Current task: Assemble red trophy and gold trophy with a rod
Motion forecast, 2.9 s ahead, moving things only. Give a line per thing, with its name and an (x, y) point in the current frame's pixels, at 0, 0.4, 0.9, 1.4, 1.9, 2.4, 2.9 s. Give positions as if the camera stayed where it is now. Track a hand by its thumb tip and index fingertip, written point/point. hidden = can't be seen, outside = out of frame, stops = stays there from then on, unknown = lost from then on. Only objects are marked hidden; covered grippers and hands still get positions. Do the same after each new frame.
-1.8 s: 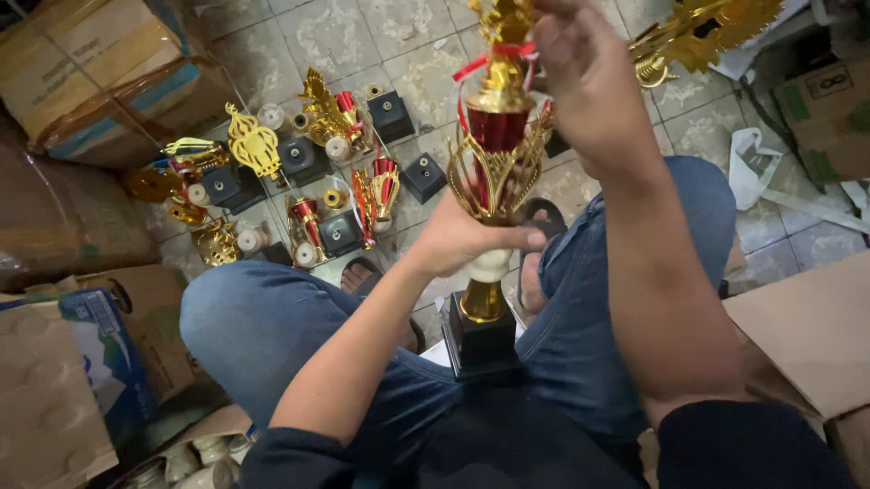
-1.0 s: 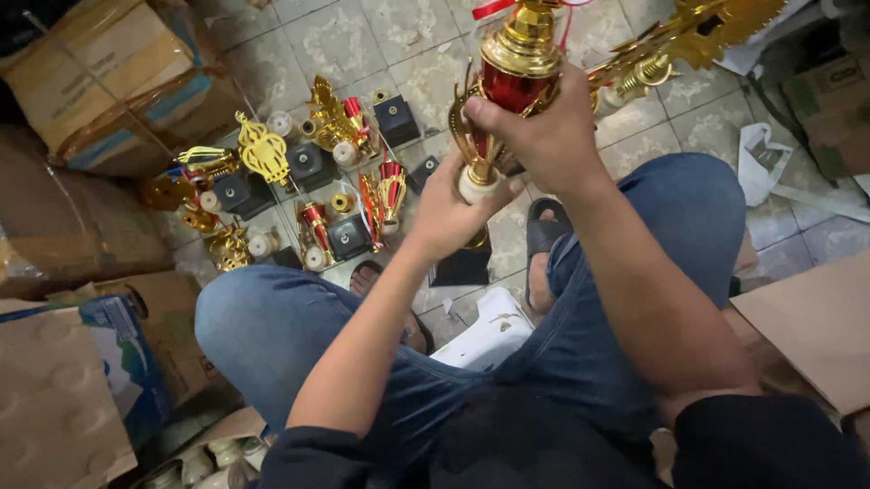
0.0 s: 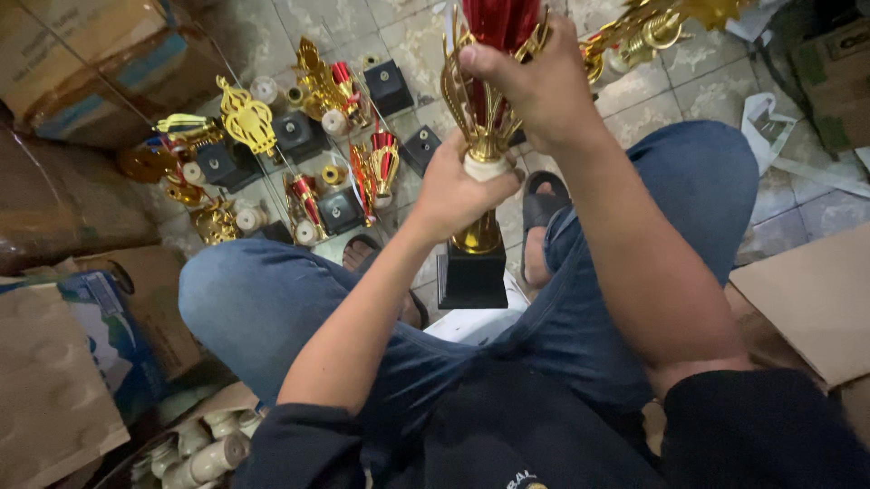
red and gold trophy with black base: (489, 88) (485, 97) (485, 93) (485, 97) (484, 73) (548, 110) (483, 121)
left hand: (514, 180)/(495, 152) (512, 176)/(497, 152) (512, 177)/(493, 153) (513, 178)/(496, 154) (507, 169)/(494, 141) (551, 178)/(544, 149) (499, 141)/(463, 175)
right hand: (461, 58)/(477, 28) (466, 54)/(501, 7) (465, 57)/(498, 4) (466, 55)/outside outside/(548, 1) outside outside/(497, 1)

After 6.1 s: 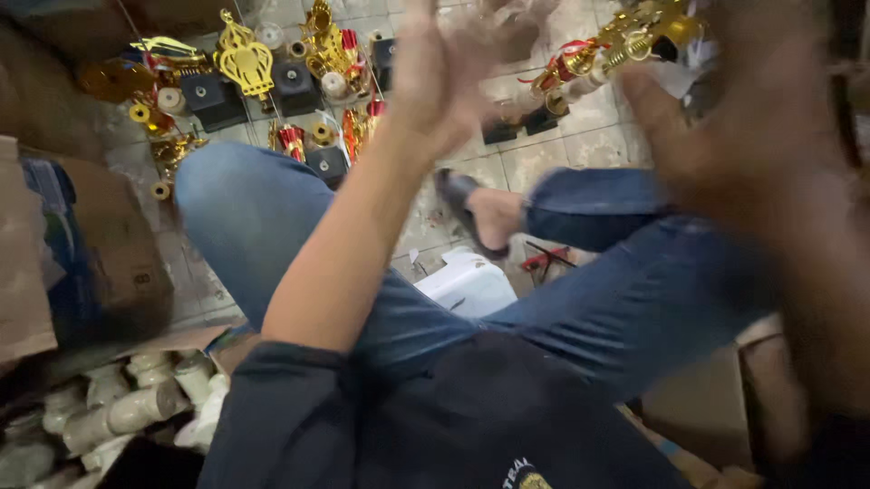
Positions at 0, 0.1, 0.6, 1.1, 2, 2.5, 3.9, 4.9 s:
left hand: outside (494, 18)/(608, 46) (506, 165)/(500, 111) (347, 86)/(347, 51) outside outside outside outside
right hand: (627, 70)/outside (516, 154)/(502, 89) (476, 113)/(444, 113) (426, 168)/(414, 170) (413, 243)/(401, 229) (393, 72)/(395, 70) unknown

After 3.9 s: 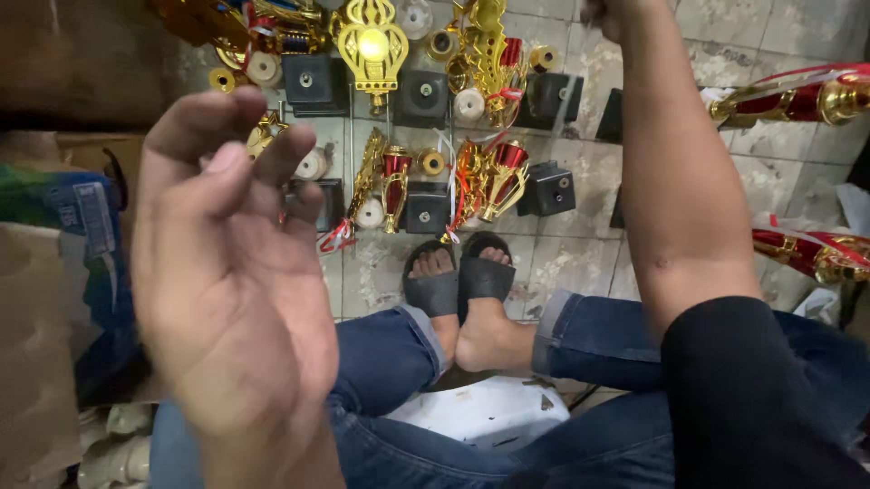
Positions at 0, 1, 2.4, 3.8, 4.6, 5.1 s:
gold star trophy topper with ribbon: (484, 54) (473, 44) (555, 242) (477, 231) (491, 271) (446, 271)
long thin metal rod: hidden (518, 176) (564, 405) (574, 387) (559, 437) (558, 453)
left hand: (230, 172)/(226, 111) (66, 222)/(47, 149) (582, 383)/(562, 342) (508, 287)/(498, 284) (518, 325)/(511, 318) (484, 318)/(481, 303)

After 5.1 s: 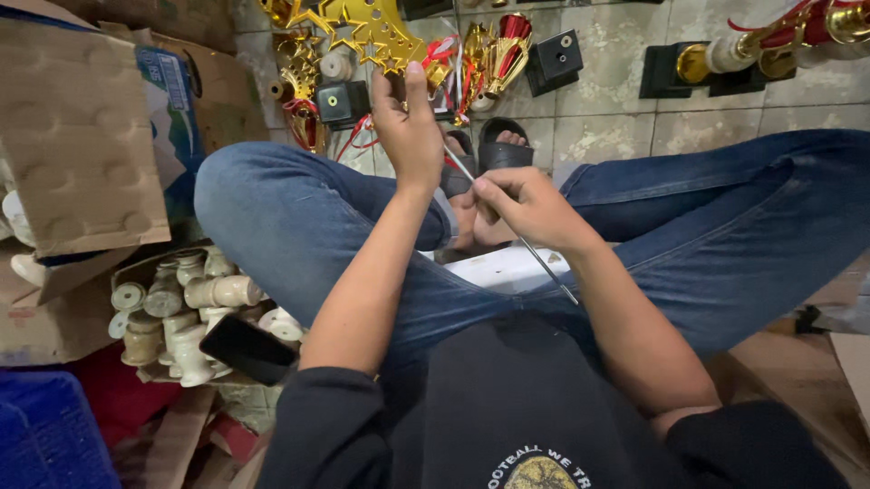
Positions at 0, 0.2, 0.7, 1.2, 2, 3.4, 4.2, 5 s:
gold star trophy topper with ribbon: (374, 30) (370, 30) (368, 30) (362, 28) (366, 26) (369, 66) (326, 36) (339, 21)
long thin metal rod: (506, 219) (503, 219) (500, 209) (502, 206) (506, 204) (523, 190) (518, 192) (486, 199)
left hand: (409, 68)/(416, 70) (407, 68)/(413, 70) (402, 68)/(407, 69) (400, 67)/(404, 70) (407, 69)/(408, 71) (396, 78)/(404, 95) (370, 74)/(380, 90) (384, 70)/(386, 75)
right hand: (473, 185)/(482, 216) (468, 184)/(475, 209) (473, 182)/(475, 209) (466, 187)/(483, 198) (463, 173)/(466, 178) (436, 146)/(428, 135) (446, 149)/(437, 133) (444, 151)/(442, 156)

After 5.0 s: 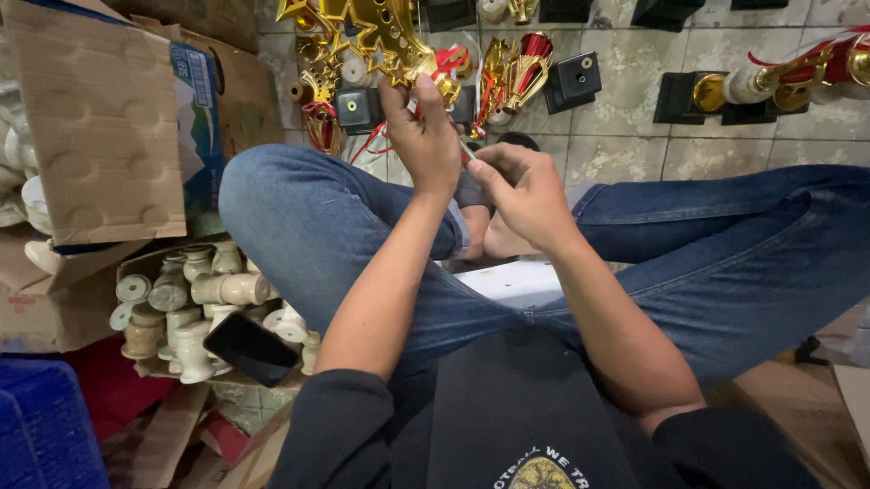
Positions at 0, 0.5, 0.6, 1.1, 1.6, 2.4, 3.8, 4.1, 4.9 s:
gold star trophy topper with ribbon: (381, 33) (381, 32) (382, 31) (375, 31) (370, 32) (367, 33) (459, 23) (465, 22) (448, 15)
long thin metal rod: (510, 213) (510, 219) (511, 220) (510, 228) (502, 228) (499, 228) (629, 235) (545, 221) (530, 214)
left hand: (420, 82)/(420, 86) (423, 82)/(417, 81) (424, 82)/(416, 79) (423, 82)/(418, 83) (417, 82)/(404, 65) (415, 82)/(404, 63) (476, 67)/(480, 64) (486, 74)/(484, 75) (476, 71)/(474, 73)
right hand: (471, 164)/(468, 168) (469, 163)/(470, 161) (468, 163)/(474, 168) (470, 159)/(468, 181) (469, 166)/(465, 182) (461, 171)/(467, 173) (613, 131)/(586, 152) (513, 136)/(503, 157) (498, 144)/(501, 151)

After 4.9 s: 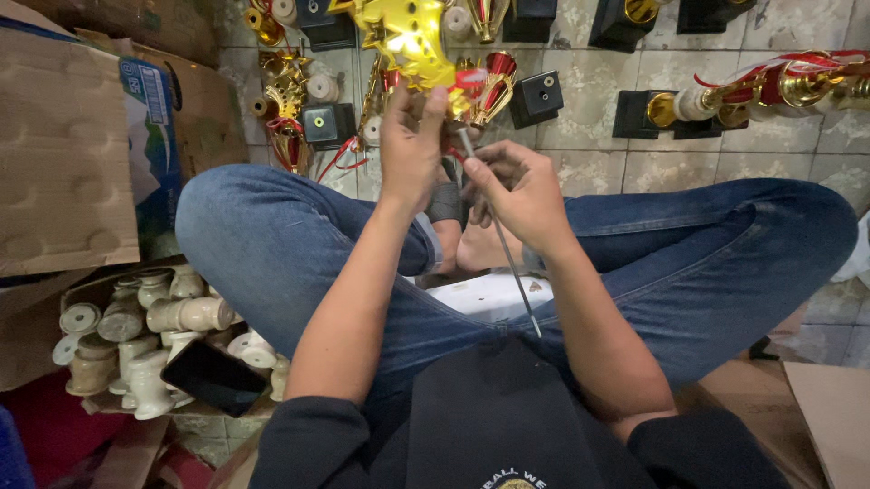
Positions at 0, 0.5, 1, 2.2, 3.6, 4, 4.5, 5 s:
gold star trophy topper with ribbon: (412, 38) (392, 41) (386, 43) (409, 38) (437, 36) (441, 38) (437, 44) (431, 103)
long thin metal rod: (499, 231) (511, 224) (497, 229) (509, 225) (508, 238) (500, 239) (537, 293) (588, 257)
left hand: (441, 92)/(440, 94) (426, 84)/(427, 85) (418, 89)/(418, 91) (435, 92)/(435, 94) (452, 97)/(442, 61) (454, 99)/(453, 86) (454, 100)/(453, 97) (468, 125)/(462, 135)
right hand: (466, 163)/(469, 170) (475, 156)/(474, 168) (453, 169)/(456, 172) (471, 147)/(476, 154) (480, 143)/(466, 161) (467, 148)/(471, 155) (475, 136)/(463, 161) (576, 212)/(531, 220)

